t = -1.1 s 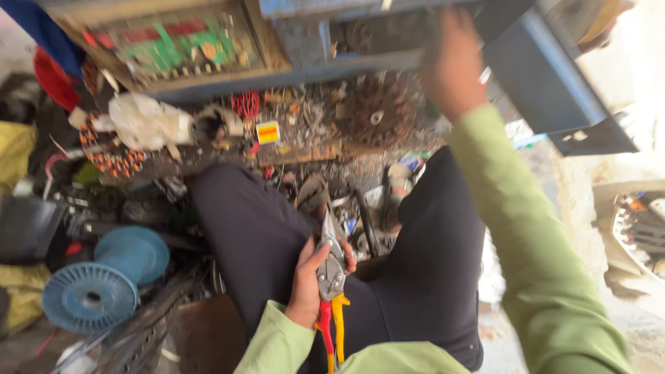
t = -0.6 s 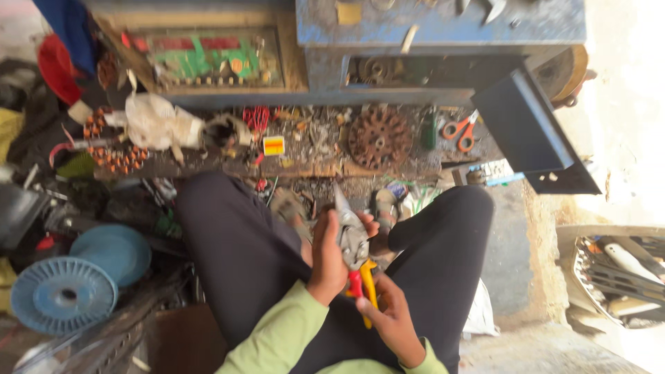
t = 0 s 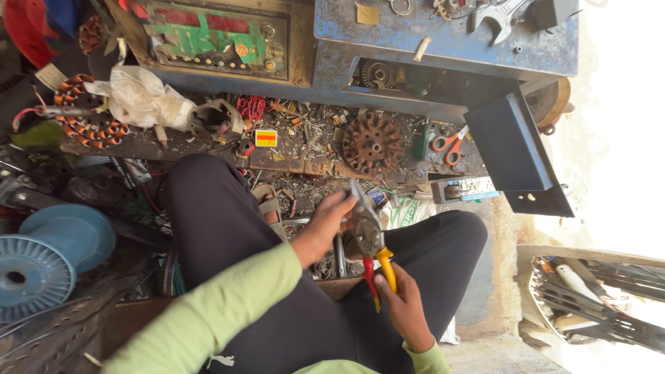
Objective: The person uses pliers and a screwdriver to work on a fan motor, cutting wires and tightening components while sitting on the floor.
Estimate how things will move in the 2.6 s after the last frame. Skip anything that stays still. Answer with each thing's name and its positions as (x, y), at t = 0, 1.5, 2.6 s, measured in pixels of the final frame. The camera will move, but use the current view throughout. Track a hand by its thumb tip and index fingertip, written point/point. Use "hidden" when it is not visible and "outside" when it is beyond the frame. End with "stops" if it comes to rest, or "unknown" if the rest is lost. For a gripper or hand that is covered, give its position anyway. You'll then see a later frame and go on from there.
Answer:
snips with red and yellow handles: (371, 244) (400, 205) (378, 203)
rusty round fan motor stator: (373, 143) (366, 141) (357, 145)
left hand: (354, 197)/(360, 199) (388, 135)/(395, 127) (375, 136)/(391, 124)
right hand: (375, 277)/(373, 270) (412, 233)/(410, 230) (375, 218)/(385, 216)

